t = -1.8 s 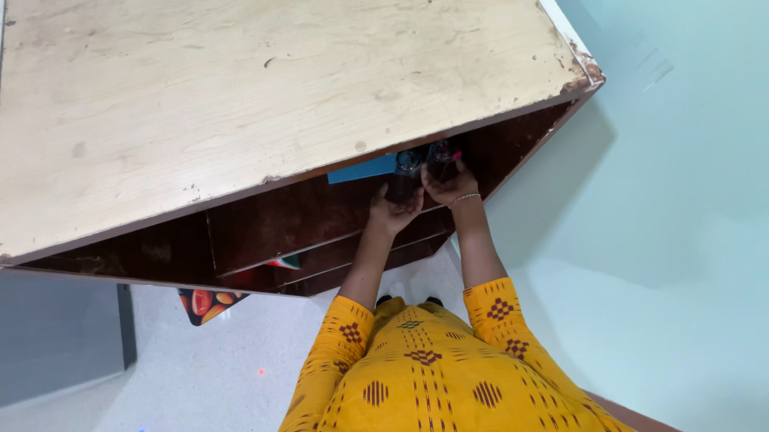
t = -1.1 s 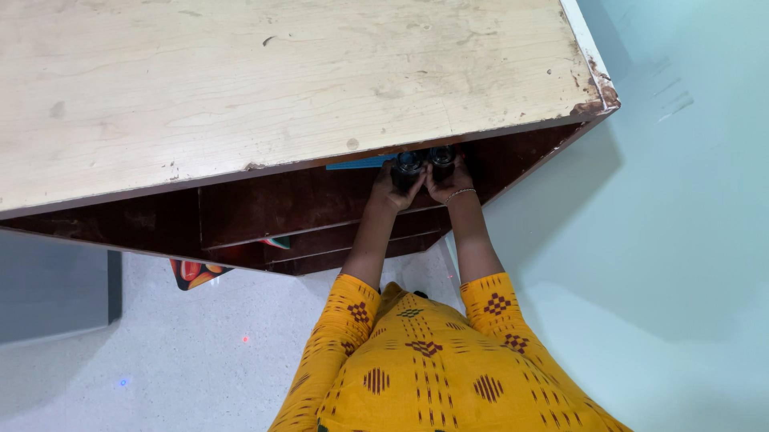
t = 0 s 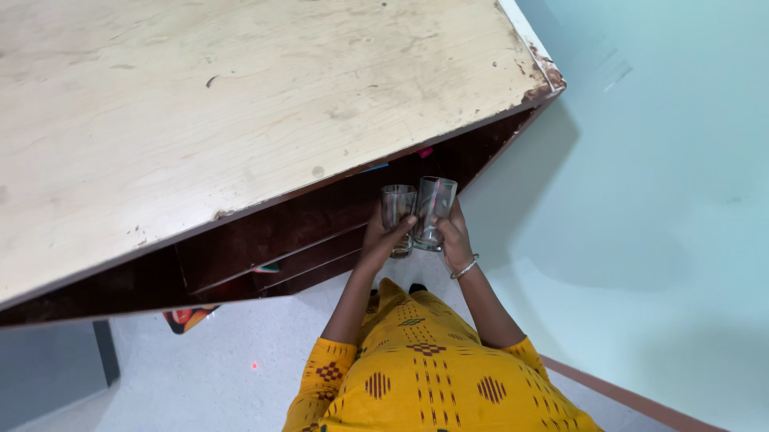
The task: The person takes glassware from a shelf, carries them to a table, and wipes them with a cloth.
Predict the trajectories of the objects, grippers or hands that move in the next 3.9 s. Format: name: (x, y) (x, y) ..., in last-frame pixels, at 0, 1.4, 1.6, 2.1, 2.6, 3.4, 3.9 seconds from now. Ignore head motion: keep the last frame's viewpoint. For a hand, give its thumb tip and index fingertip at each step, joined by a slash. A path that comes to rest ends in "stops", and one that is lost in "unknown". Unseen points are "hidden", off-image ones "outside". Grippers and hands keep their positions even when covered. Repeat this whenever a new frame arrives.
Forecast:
clear drinking glass: (399, 216) outside outside outside outside outside outside
clear drinking glass: (434, 212) outside outside outside outside outside outside
left hand: (413, 220)/(401, 201) outside outside outside outside outside outside
right hand: (434, 217)/(435, 190) outside outside outside outside outside outside

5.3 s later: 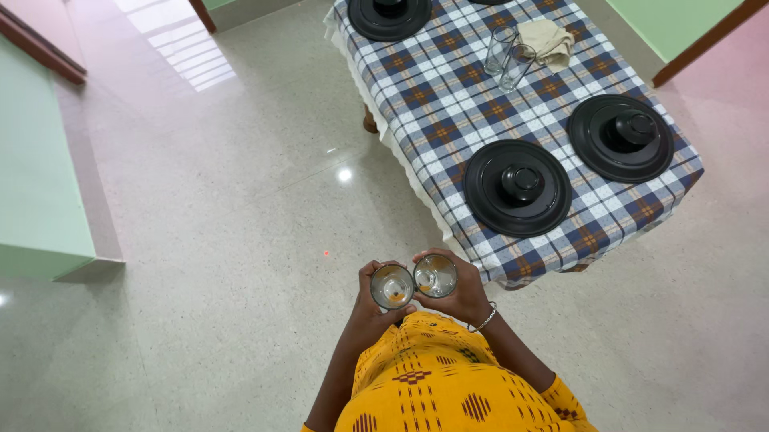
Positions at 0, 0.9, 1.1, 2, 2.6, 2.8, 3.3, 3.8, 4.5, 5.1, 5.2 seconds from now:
clear drinking glass: (392, 287) (404, 82) (430, 67) (477, 52) (481, 65) stops
clear drinking glass: (435, 276) (432, 93) (455, 79) (493, 75) stops
left hand: (415, 309)/(387, 267) (399, 74)/(405, 42) (427, 58)/(435, 27) (477, 42)/(489, 20) (446, 58)/(454, 49) (431, 90)/(432, 95) (406, 132)/(403, 135) (396, 207)/(391, 212) (373, 300)/(365, 306) (469, 399)/(462, 400) (491, 413)/(481, 412)
right hand: (413, 296)/(422, 254) (405, 78)/(430, 68) (432, 61)/(462, 54) (481, 59)/(509, 61) (462, 86)/(479, 86) (451, 80)/(453, 88) (421, 95)/(417, 106) (436, 193)/(422, 195) (426, 300)/(416, 291) (524, 403)/(502, 383) (535, 402)/(513, 385)

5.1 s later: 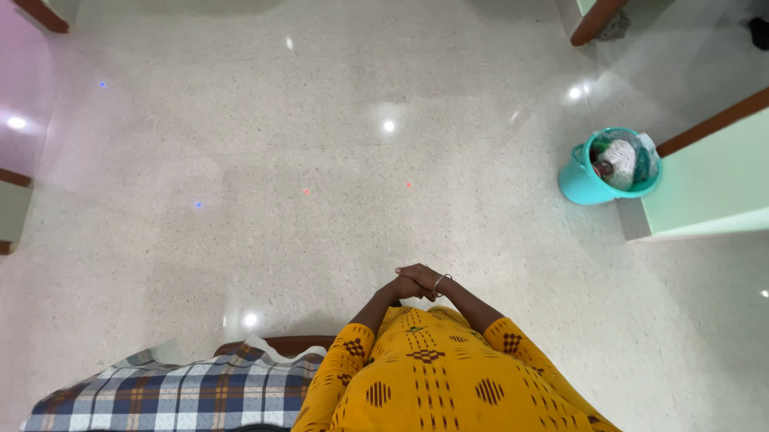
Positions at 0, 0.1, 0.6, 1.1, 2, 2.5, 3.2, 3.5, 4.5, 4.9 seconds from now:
left hand: (443, 297)/(447, 297) (428, 278)/(434, 279) (333, 206)/(347, 205) (249, 164)/(260, 163) (60, 227)/(68, 220) outside outside outside outside outside
right hand: (392, 267)/(394, 281) (380, 262)/(385, 275) (293, 235)/(310, 248) (221, 207)/(248, 214) (52, 275)/(89, 270) outside outside outside outside outside

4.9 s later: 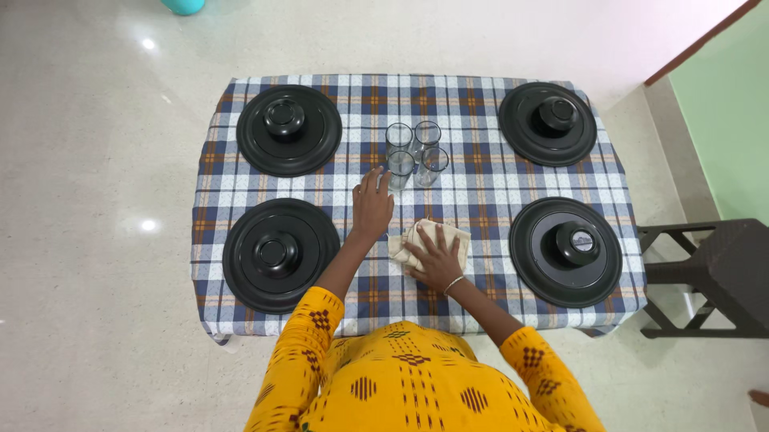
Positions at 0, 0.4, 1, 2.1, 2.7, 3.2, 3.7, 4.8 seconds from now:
clear drinking glass: (400, 169) (400, 169) (405, 174) (406, 261) (430, 280) (406, 265) (424, 290) (415, 265)
beige cloth: (433, 245) (434, 243) (434, 243) (409, 257) (447, 265) (412, 253) (441, 269) (429, 270)
left hand: (391, 197)/(387, 172) (391, 184)/(383, 166) (408, 183)/(407, 182) (424, 257)/(418, 248) (424, 281)/(426, 282) (408, 263)/(413, 261) (406, 287)/(420, 285) (392, 246)/(407, 245)
right hand: (405, 272)/(405, 243) (412, 264)/(408, 238) (417, 259)/(413, 238) (404, 264)/(419, 234) (428, 297)/(420, 248) (397, 269)/(421, 231) (419, 304)/(408, 247) (409, 294)/(405, 251)

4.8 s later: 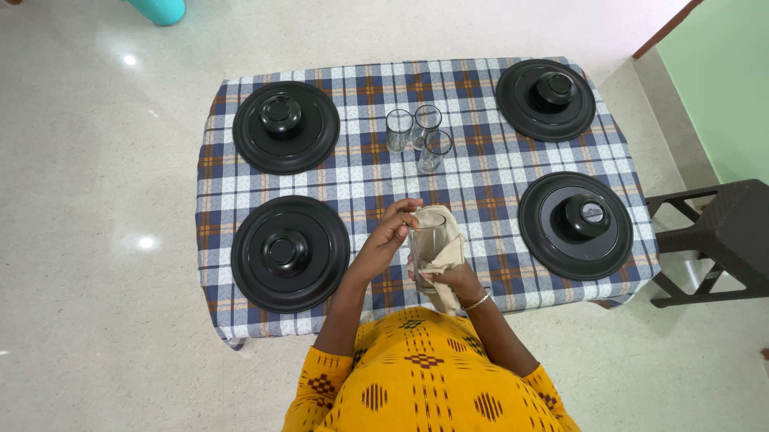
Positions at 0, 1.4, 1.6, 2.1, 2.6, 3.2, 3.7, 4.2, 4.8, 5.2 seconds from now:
clear drinking glass: (429, 250) (398, 242) (402, 244) (409, 248) (410, 242) (432, 244) (436, 288) (439, 292) (430, 252) (433, 251)
beige cloth: (442, 254) (405, 231) (412, 233) (430, 240) (430, 239) (439, 249) (450, 294) (458, 296) (439, 267) (442, 266)
left hand: (408, 229)/(421, 228) (421, 252)/(404, 227) (415, 252)/(402, 231) (422, 256)/(431, 222) (423, 240)/(438, 217) (407, 173)/(419, 188) (437, 263)/(446, 265) (421, 319)/(430, 292) (435, 245)/(439, 203) (449, 243)/(449, 204)
right hand: (427, 277)/(418, 236) (413, 264)/(419, 238) (417, 271)/(417, 247) (435, 269)/(425, 260) (433, 253)/(407, 244) (416, 271)/(414, 240) (417, 313)/(412, 295) (429, 318)/(417, 298) (428, 279)/(418, 261) (433, 273)/(422, 252)

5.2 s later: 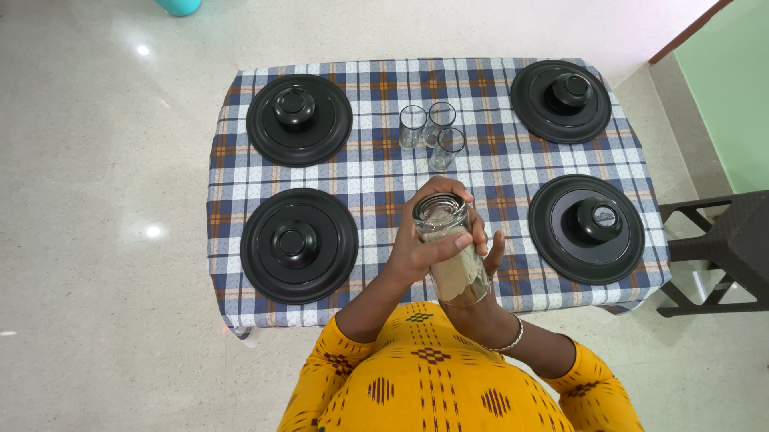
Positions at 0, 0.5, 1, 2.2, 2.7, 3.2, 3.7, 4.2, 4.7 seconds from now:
clear drinking glass: (451, 246) (443, 225) (434, 271) (457, 237) (442, 218) (446, 223) (446, 225) (442, 221) (429, 216)
beige cloth: (454, 264) (449, 240) (439, 278) (457, 250) (444, 229) (448, 236) (447, 237) (445, 233) (433, 228)
left hand: (467, 239)/(468, 200) (466, 206)/(447, 170) (415, 219)/(417, 211) (445, 193)/(455, 177) (455, 180)/(442, 169) (436, 193)/(451, 169) (445, 193)/(457, 167) (454, 187)/(436, 174) (420, 172)/(418, 172)
right hand: (444, 271)/(435, 249) (444, 266)/(431, 238) (435, 309)/(431, 273) (446, 288)/(444, 255) (438, 258)/(428, 231) (442, 271)/(443, 233) (441, 259)/(435, 227) (444, 261)/(431, 234) (448, 262)/(429, 244)

